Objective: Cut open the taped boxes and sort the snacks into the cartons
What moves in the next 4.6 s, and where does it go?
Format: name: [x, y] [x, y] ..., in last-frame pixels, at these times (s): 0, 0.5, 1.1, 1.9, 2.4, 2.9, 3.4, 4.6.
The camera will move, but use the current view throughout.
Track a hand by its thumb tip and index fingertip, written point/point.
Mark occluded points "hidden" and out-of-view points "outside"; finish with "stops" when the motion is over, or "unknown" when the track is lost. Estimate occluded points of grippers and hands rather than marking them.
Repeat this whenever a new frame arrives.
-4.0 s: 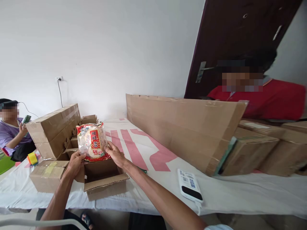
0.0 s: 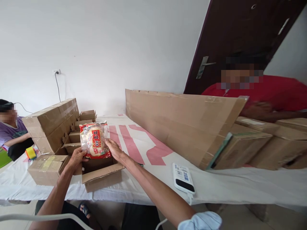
red and clear rice cracker bag: [94, 141] [95, 142] [95, 142] [94, 140] [87, 126] [52, 113] [66, 122] [124, 141]
open cardboard box with notched flaps: [101, 171] [101, 171] [101, 171] [101, 171] [101, 171] [105, 169] [111, 176] [107, 183]
small open cardboard carton: [71, 148] [71, 148] [71, 148] [71, 148] [71, 148] [71, 148] [71, 148] [82, 140]
left hand: [90, 151]/[89, 150] [90, 153]/[89, 152] [90, 154]/[90, 152] [88, 149]/[88, 146] [79, 134]/[78, 133] [52, 122]/[47, 123] [62, 129]/[60, 129] [86, 151]/[83, 152]
right hand: [104, 139]/[104, 144] [105, 140]/[104, 145] [105, 140]/[104, 146] [105, 141]/[104, 145] [100, 131]/[96, 131] [110, 155]/[110, 153] [114, 154]/[117, 156] [122, 149]/[123, 146]

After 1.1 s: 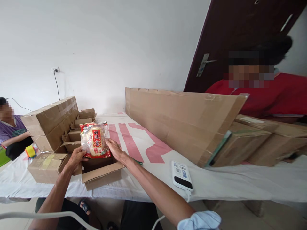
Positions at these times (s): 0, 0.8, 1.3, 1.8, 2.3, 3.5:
red and clear rice cracker bag: [94, 141] [94, 138] [86, 125] [51, 112] [66, 121] [123, 139]
open cardboard box with notched flaps: [101, 170] [101, 170] [101, 170] [104, 167] [111, 174] [107, 180]
small open cardboard carton: [71, 146] [71, 146] [71, 146] [71, 146] [71, 146] [82, 138]
left hand: [90, 152]/[89, 151] [87, 147]/[88, 145] [79, 132]/[78, 132] [51, 121]/[46, 122] [61, 128]/[59, 128] [86, 149]/[83, 151]
right hand: [104, 138]/[104, 144] [104, 139]/[104, 144] [99, 130]/[96, 130] [109, 153]/[110, 151] [113, 152]/[116, 154] [122, 147]/[123, 144]

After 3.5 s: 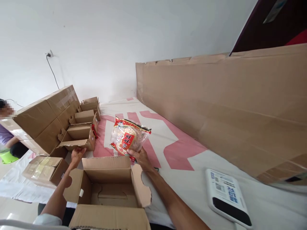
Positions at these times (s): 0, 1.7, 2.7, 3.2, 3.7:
red and clear rice cracker bag: [129, 137] [127, 139] [94, 137] [83, 137] [85, 130]
small open cardboard carton: [78, 138] [84, 121] stops
left hand: [86, 148]/[82, 150] [97, 131]/[94, 130] [91, 133]/[88, 135] [82, 129]/[83, 128] [80, 127]/[83, 124]
right hand: [126, 149]/[128, 143] [126, 149]/[126, 143] [121, 153]/[122, 144] stops

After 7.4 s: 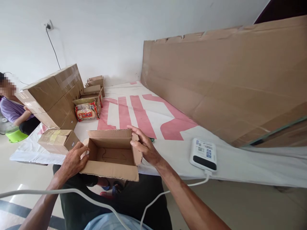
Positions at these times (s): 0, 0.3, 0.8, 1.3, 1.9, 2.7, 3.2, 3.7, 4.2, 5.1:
left hand: [87, 154]/[90, 154] [86, 153]/[88, 154] [88, 153]/[87, 152] [89, 151]/[86, 152] [87, 152]/[86, 151] [85, 151]/[83, 150] [87, 152]/[81, 153] [87, 152]/[82, 152] [85, 157]/[85, 149] [86, 153]/[88, 158]

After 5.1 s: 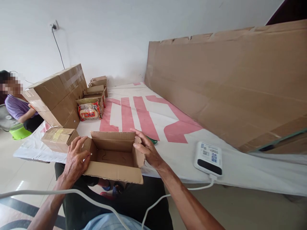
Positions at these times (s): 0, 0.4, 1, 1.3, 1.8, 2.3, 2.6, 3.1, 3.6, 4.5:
open cardboard box with notched flaps: [114, 157] [114, 154] [112, 153] [111, 148] [102, 145] stops
small white sticker: [89, 154] [89, 154] [77, 148] [75, 146] [90, 149] [99, 156] [100, 159] [99, 156] [96, 152] [42, 131]
left hand: [89, 152]/[90, 157] [86, 153]/[88, 156] [76, 148]/[76, 147] [75, 147]/[74, 147] [84, 148]/[89, 151] [91, 155]/[97, 158] [92, 157]/[98, 160] [90, 158]/[99, 159] [96, 153]/[97, 152] [43, 124]/[42, 127]
right hand: [133, 143]/[128, 130] [133, 142]/[127, 130] [130, 136]/[126, 130] [127, 131]/[124, 126] [103, 135]/[102, 146] [94, 148]/[98, 155] [95, 149]/[100, 162] [97, 152]/[101, 156] [94, 150]/[99, 155] [140, 128]/[140, 130]

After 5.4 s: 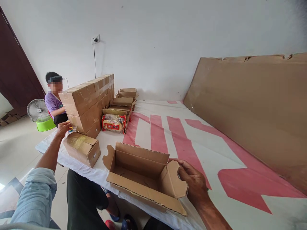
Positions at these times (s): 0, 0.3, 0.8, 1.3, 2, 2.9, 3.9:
open cardboard box with notched flaps: [142, 176] [143, 177] [142, 175] [150, 175] [135, 150] [113, 122] [110, 124]
green utility knife: [196, 180] [196, 180] [196, 180] [196, 180] [196, 180] [196, 180] [194, 167]
left hand: [74, 122]/[72, 123] [74, 124]/[73, 124] [74, 125]/[74, 124] [73, 126]/[72, 127] [120, 147]/[120, 151] [103, 124]/[105, 125] [81, 130]/[78, 126]
right hand: [170, 162]/[170, 163] [170, 162]/[167, 161] [169, 158]/[162, 158] [157, 155]/[164, 164] [164, 156]/[161, 147] [145, 171]/[144, 166] [191, 172]/[192, 167]

